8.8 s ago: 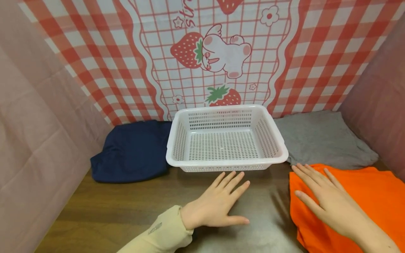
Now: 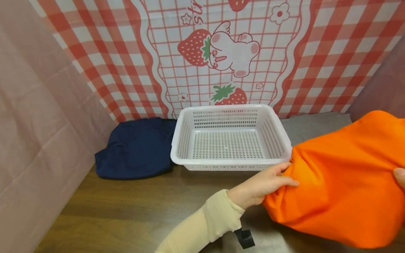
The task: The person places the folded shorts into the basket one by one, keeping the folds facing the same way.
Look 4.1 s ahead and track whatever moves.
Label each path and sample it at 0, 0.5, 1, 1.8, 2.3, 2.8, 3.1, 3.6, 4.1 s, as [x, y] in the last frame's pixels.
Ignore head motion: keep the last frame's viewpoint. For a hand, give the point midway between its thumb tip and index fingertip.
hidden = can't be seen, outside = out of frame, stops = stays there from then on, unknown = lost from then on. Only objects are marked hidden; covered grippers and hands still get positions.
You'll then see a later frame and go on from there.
folded orange shorts: [348, 179] [336, 159] [313, 146] [275, 133] [259, 132] [248, 128] [244, 129] [239, 129] [237, 130]
left hand: [304, 177] [288, 158] [272, 143] [243, 123] [237, 116] [227, 112] [219, 110] [209, 110] [205, 113]

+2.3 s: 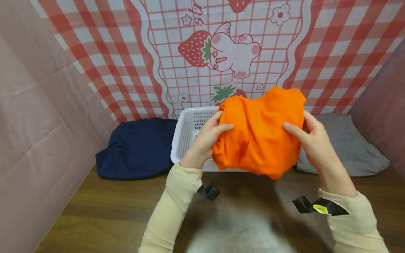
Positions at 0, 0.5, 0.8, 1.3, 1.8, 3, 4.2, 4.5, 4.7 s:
folded orange shorts: [259, 134] [248, 129] [244, 130] [239, 130] [237, 131] [230, 139] [230, 142] stops
left hand: [237, 118] [227, 113] [220, 111] [209, 111] [205, 114] [200, 123] [205, 137] stops
right hand: [287, 117] [275, 110] [273, 108] [271, 107] [267, 110] [257, 120] [253, 130] [254, 133] [256, 133]

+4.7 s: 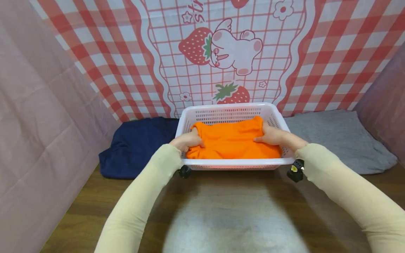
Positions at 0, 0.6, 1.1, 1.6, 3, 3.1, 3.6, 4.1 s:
left hand: [204, 136] [209, 144] [205, 139] [202, 134] [215, 151] [213, 153] [209, 154] [213, 153]
right hand: [258, 131] [259, 137] [258, 140] [258, 135] [254, 149] [256, 150] [259, 153] [265, 156]

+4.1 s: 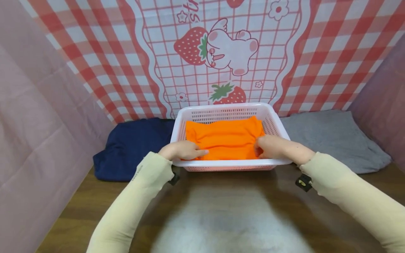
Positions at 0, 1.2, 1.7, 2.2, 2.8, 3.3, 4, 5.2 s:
left hand: [209, 154] [204, 152] [219, 144] [230, 149] [251, 166] [265, 182] [277, 181] [290, 185]
right hand: [261, 156] [260, 148] [267, 147] [272, 149] [278, 151] [286, 157] [304, 157] [323, 152]

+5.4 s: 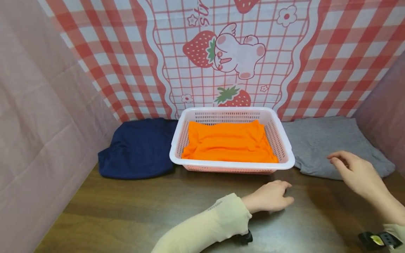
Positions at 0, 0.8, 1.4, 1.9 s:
left hand: [295, 190] [305, 180] [305, 173] [306, 169]
right hand: [331, 157] [356, 157] [366, 149] [368, 151]

